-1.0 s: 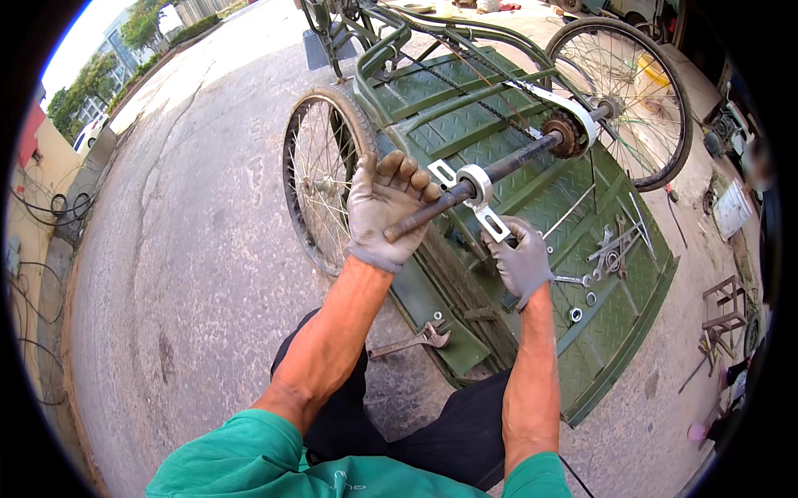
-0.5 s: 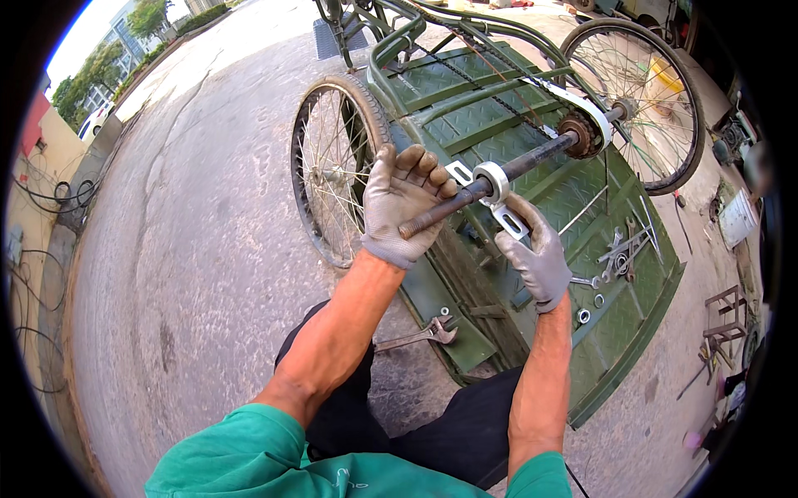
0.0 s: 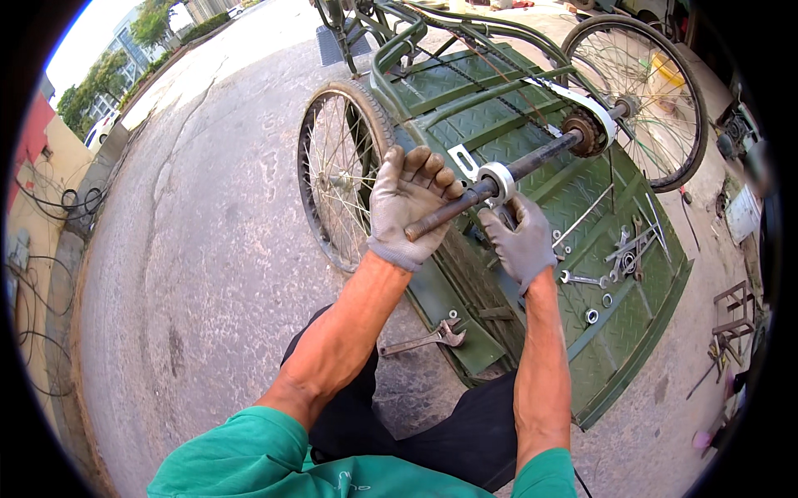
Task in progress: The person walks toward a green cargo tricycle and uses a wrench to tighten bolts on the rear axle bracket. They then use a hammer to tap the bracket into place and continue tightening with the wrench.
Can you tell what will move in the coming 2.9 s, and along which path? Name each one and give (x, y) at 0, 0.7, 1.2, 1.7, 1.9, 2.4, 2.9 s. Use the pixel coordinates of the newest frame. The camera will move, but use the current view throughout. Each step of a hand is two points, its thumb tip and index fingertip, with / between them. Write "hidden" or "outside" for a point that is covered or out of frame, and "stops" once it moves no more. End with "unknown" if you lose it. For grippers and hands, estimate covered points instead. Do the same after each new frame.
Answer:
rusty adjustable wrench: (430, 339) (430, 339) (430, 339) (432, 335) (435, 335) (444, 331) (498, 227)
silver bearing bracket: (496, 183) (490, 189) (484, 192) (474, 193) stops
left hand: (394, 148)/(417, 158) (394, 153)/(416, 161) (391, 164)/(422, 168) (427, 347)/(420, 322) (431, 344)/(422, 323) (439, 346)/(438, 335) (497, 245)/(509, 233)
right hand: (490, 215)/(497, 200) (499, 230)/(506, 209) (497, 214)/(499, 203) (509, 211)/(509, 205) (514, 212)/(511, 208) (549, 206)/(545, 198) (579, 222)/(557, 219)

